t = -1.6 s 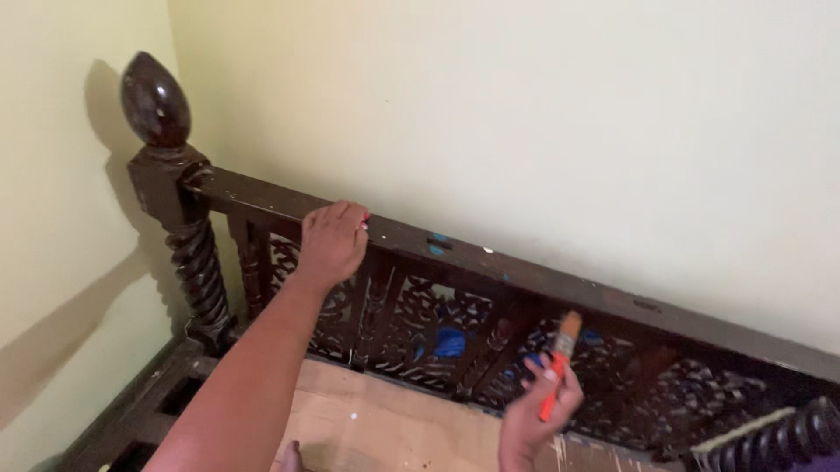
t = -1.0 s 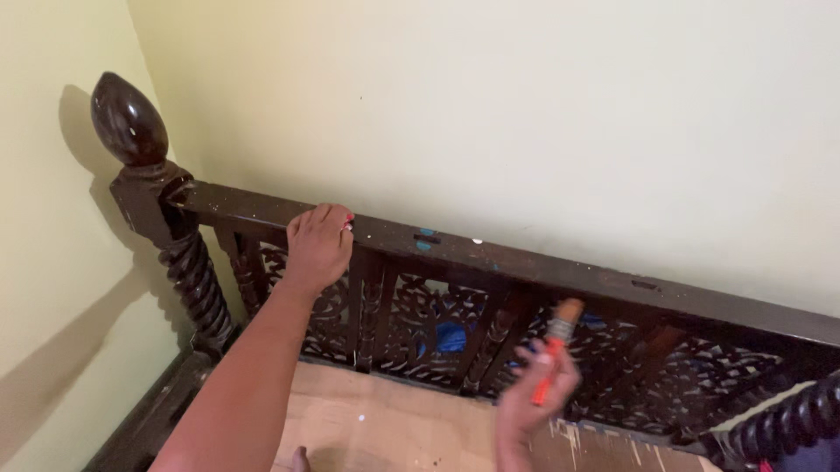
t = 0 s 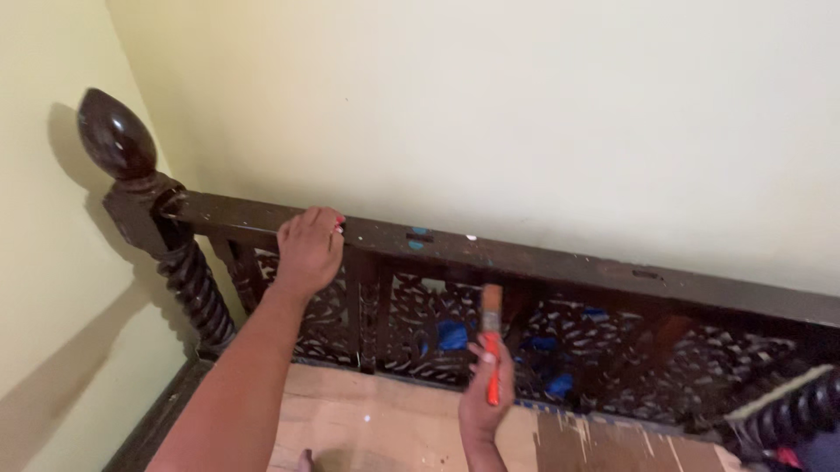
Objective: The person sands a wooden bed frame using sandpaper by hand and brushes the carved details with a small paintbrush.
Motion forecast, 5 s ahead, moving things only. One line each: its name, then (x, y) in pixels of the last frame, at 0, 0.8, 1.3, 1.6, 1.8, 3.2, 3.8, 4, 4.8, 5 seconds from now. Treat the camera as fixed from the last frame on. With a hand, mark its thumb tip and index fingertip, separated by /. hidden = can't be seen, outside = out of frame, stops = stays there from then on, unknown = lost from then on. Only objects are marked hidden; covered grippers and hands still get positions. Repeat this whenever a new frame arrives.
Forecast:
small paintbrush with orange handle: (491, 342) (491, 340) (482, 336) (481, 336) (481, 331) (448, 327) (443, 314) (435, 317) (423, 322) (419, 324)
right hand: (488, 357)/(492, 337) (496, 350)/(489, 335) (488, 346)/(479, 332) (487, 346)/(478, 331) (483, 341)/(478, 327) (444, 337)/(447, 321) (442, 319)/(441, 310) (437, 327)/(436, 313) (420, 331)/(422, 318) (417, 335)/(422, 329)

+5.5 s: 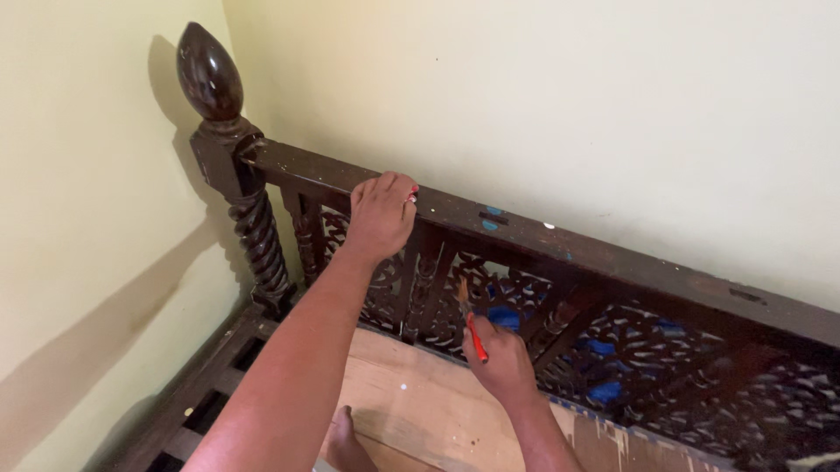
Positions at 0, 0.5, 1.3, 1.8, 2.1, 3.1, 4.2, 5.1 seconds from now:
small paintbrush with orange handle: (471, 319) (465, 327) (453, 332) (466, 342) (470, 340) (469, 335) (451, 325) (462, 330)
right hand: (466, 332)/(473, 326) (459, 344)/(466, 329) (450, 348)/(454, 324) (461, 351)/(469, 332) (467, 346)/(471, 333) (461, 344)/(469, 324) (444, 338)/(453, 314) (455, 338)/(463, 320)

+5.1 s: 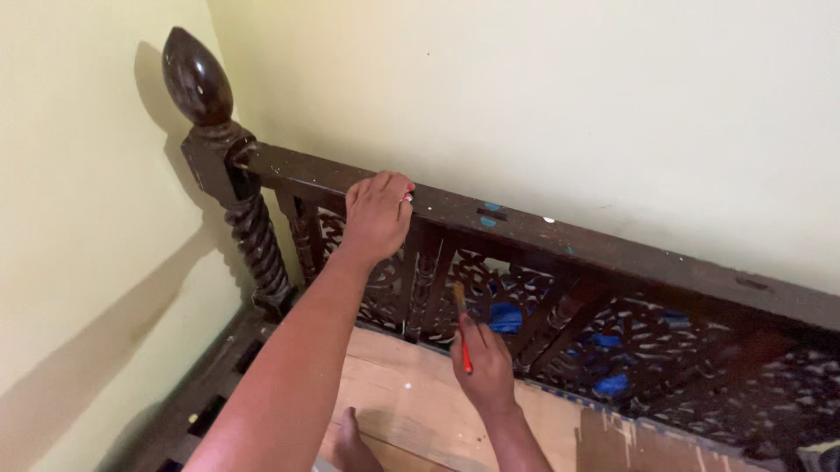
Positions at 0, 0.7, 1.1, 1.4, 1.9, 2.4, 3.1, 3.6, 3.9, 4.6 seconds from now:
small paintbrush with orange handle: (463, 325) (528, 348) (523, 322) (525, 328) (539, 321) (548, 329) (538, 332) (547, 333) (554, 331) (576, 344)
right hand: (457, 334)/(464, 315) (530, 364)/(538, 348) (522, 332)/(529, 317) (520, 331)/(521, 321) (534, 324)/(527, 317) (547, 332)/(546, 323) (535, 339)/(541, 329) (543, 340)/(552, 323) (543, 340)/(548, 326) (562, 351)/(573, 334)

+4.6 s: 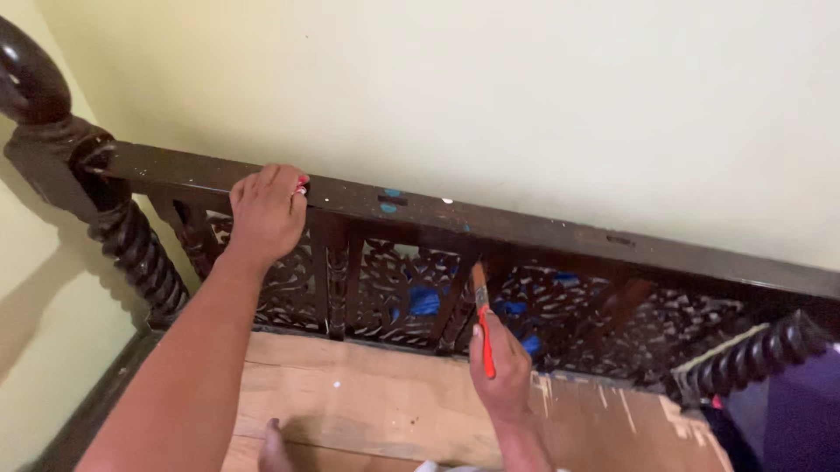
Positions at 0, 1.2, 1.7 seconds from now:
small paintbrush with orange handle: (484, 317) (472, 316) (468, 337)
right hand: (472, 326)/(481, 308) (464, 328)/(476, 310) (459, 349)/(468, 333)

